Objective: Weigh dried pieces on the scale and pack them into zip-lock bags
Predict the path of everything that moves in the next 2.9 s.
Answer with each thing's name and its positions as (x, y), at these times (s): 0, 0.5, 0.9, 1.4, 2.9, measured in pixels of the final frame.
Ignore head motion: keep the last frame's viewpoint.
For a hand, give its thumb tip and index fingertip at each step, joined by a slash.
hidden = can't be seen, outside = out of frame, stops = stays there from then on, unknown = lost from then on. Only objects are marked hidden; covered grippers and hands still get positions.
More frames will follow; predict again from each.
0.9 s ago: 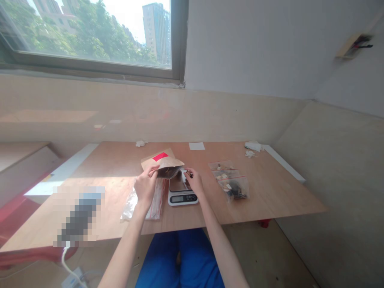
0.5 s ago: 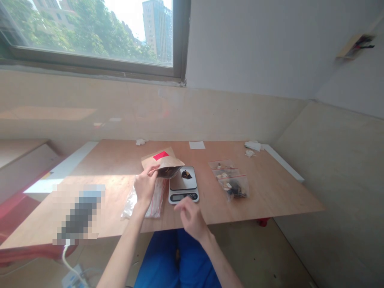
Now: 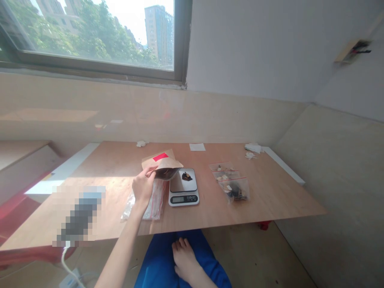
brown paper pouch with red label: (163, 164) (158, 160) (157, 152) (156, 155) (163, 158)
dark dried piece: hidden hidden (171, 242) (175, 174) (175, 174)
left hand: (155, 171)/(157, 166) (145, 159)/(148, 156) (146, 145)/(144, 140) (142, 153)/(142, 149) (149, 161)/(153, 156)
right hand: (174, 266)/(173, 245) (174, 263)/(174, 254) (168, 244)/(169, 243) (174, 172)/(175, 175) (182, 175)/(182, 171)

